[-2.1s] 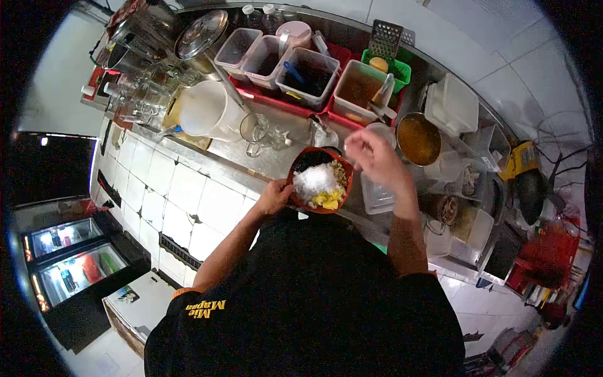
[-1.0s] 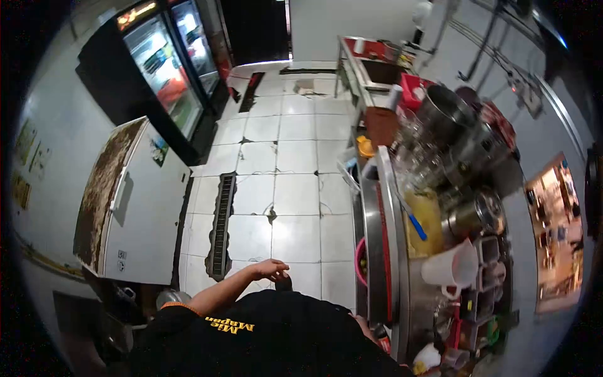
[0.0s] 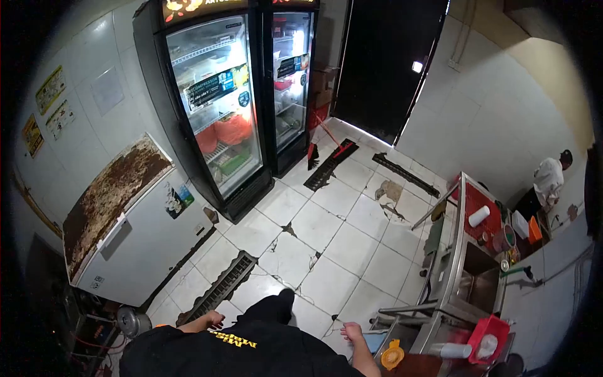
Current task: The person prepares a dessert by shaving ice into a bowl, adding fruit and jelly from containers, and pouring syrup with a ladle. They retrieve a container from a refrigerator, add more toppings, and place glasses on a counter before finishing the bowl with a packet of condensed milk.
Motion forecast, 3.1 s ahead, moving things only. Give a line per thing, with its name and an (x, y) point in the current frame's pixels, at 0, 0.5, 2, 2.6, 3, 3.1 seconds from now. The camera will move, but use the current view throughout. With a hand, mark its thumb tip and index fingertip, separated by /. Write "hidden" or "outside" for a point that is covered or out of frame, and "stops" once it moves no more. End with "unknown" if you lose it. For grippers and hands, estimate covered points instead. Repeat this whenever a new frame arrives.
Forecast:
glass refrigerator door: (291, 80) (291, 80) (339, 60) (333, 58) (329, 58) (328, 58)
left hand: (224, 316)/(224, 320) (275, 171)/(274, 175) (259, 33)/(243, 34) (252, 35)/(237, 31) unknown
right hand: (343, 326)/(342, 327) (361, 256)/(361, 259) (367, 44)/(370, 46) (380, 48)/(384, 51) unknown

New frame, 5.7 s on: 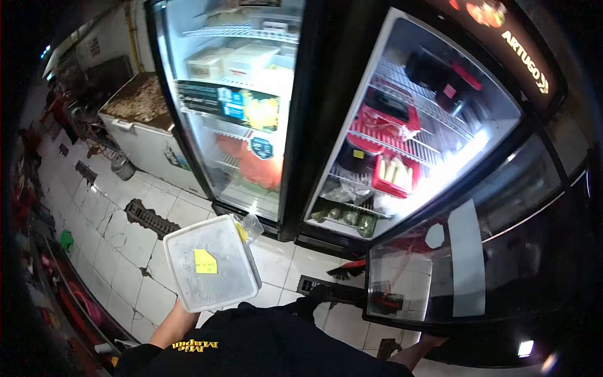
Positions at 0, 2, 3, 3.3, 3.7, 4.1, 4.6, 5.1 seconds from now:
glass refrigerator door: (462, 250) hidden (62, 256) stops
right hand: (434, 323)/(441, 324) (28, 221)/(31, 225) unknown

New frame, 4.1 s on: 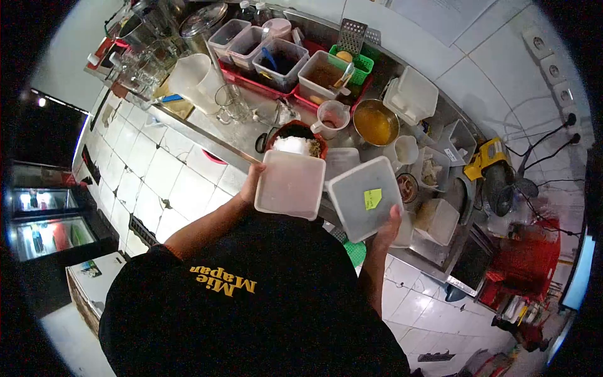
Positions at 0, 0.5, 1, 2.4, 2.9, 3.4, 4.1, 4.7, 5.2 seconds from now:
lidded container with yellow label: (367, 198) (356, 184) (360, 185) (351, 177) stops
container of pink jelly: (290, 187) (237, 161) (245, 138) (237, 127) (235, 127) (244, 133) (240, 133) stops
plain translucent white lid: (290, 185) (236, 158) (242, 134) (163, 142) (198, 163) (209, 167) (211, 170) (215, 166) (211, 165)
yellow plastic spoon: (343, 77) (343, 77) (343, 77) hidden (327, 76) (318, 54) (234, 112) (232, 115) (250, 131)
left hand: (264, 163)/(281, 168) (213, 148)/(224, 150) (224, 130)/(217, 128) (149, 123)/(159, 126) (215, 128)/(221, 140) (227, 135)/(224, 148) (226, 142)/(228, 145) (226, 138)/(226, 144) (223, 134)/(223, 142)
right hand: (392, 207)/(387, 198) (365, 197)/(369, 196) (365, 202)/(375, 209) (333, 74)/(338, 77) (331, 72)/(335, 69) (322, 58)/(326, 58) (231, 132)/(234, 129) (234, 127)/(234, 122) (260, 122)/(266, 125)

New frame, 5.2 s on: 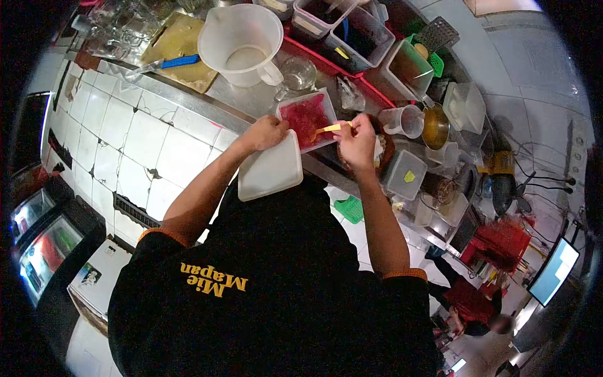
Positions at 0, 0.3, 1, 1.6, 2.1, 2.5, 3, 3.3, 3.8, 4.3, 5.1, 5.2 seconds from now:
plain translucent white lid: (270, 168) (259, 166) (259, 163) (258, 165) (253, 166) (250, 166) (248, 165) (247, 166) (251, 170) (302, 173) (277, 153) (259, 154)
yellow plastic spoon: (327, 129) (334, 120) (331, 123) (325, 125) (369, 150) (356, 150) (352, 145) (357, 145) (354, 152) (367, 155) (358, 153) (351, 142)
left hand: (287, 128)/(281, 135) (287, 130)/(277, 132) (287, 128)/(279, 134) (284, 129)/(278, 133) (278, 134)/(284, 134) (278, 133)/(286, 135) (274, 134)/(283, 134) (270, 133)/(279, 133) (285, 136)/(288, 137) (349, 161)/(366, 145) (333, 124)/(328, 125) (309, 116)/(302, 125)
right hand: (343, 121)/(350, 126) (357, 122)/(363, 129) (357, 129)/(359, 136) (358, 128)/(362, 135) (398, 157)/(398, 163) (364, 163)/(368, 163) (356, 162)/(360, 157) (357, 164)/(360, 160) (350, 177)/(353, 168) (370, 173)/(373, 171) (364, 174)/(370, 169) (375, 167)/(381, 168)

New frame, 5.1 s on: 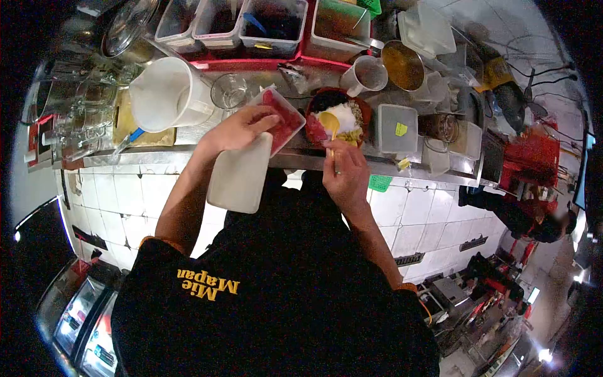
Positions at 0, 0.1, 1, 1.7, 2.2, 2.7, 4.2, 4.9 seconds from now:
red dessert bowl: (338, 119) (338, 119) (338, 119) (338, 119) (338, 119) (338, 119) (333, 121) (283, 96)
container of pink jelly: (280, 119) (280, 119) (280, 119) (275, 140) (348, 154) (426, 175) hidden hidden
plain translucent white lid: (239, 173) (226, 181) (270, 128) (275, 138) (347, 152) (431, 174) hidden hidden
yellow plastic spoon: (332, 131) (319, 124) (345, 22) stops
left hand: (276, 121)/(277, 123) (250, 125)/(255, 135) (240, 120)/(235, 129) (235, 131)/(238, 134) (316, 134)/(311, 131) (428, 137)/(417, 129) (300, 127)/(301, 126) (253, 114)/(254, 116)
right hand: (330, 154)/(332, 147) (335, 143)/(341, 141) (328, 57)/(347, 37) (288, 111)/(285, 104) (367, 140)/(366, 111) (446, 176)/(445, 162) (296, 14)/(295, 3) outside

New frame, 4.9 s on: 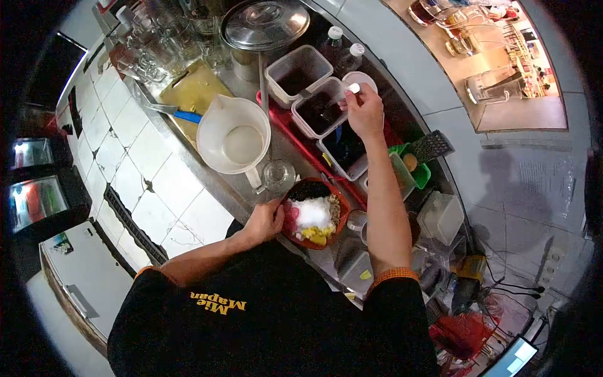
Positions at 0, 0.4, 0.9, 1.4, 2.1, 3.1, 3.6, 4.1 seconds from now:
red dessert bowl: (312, 213) (318, 214) (333, 201) (329, 162) (339, 175) (319, 240) (322, 239) (326, 240)
metal syrup ladle: (339, 100) (347, 98) (361, 82) (385, 82) (394, 146) (336, 99) (338, 112) (338, 112)
left hand: (283, 208)/(282, 208) (284, 211)/(281, 214) (292, 197)/(289, 202) (285, 162)/(281, 171) (288, 170)/(283, 182) (294, 230)/(290, 230) (299, 230)/(303, 224) (357, 155)/(367, 147)
right hand: (346, 92)/(347, 92) (386, 85)/(385, 91) (422, 72)/(417, 78) (472, 77)/(461, 81) (444, 268)/(460, 267) (350, 116)/(358, 110) (392, 229)/(394, 222) (489, 142)/(492, 137)

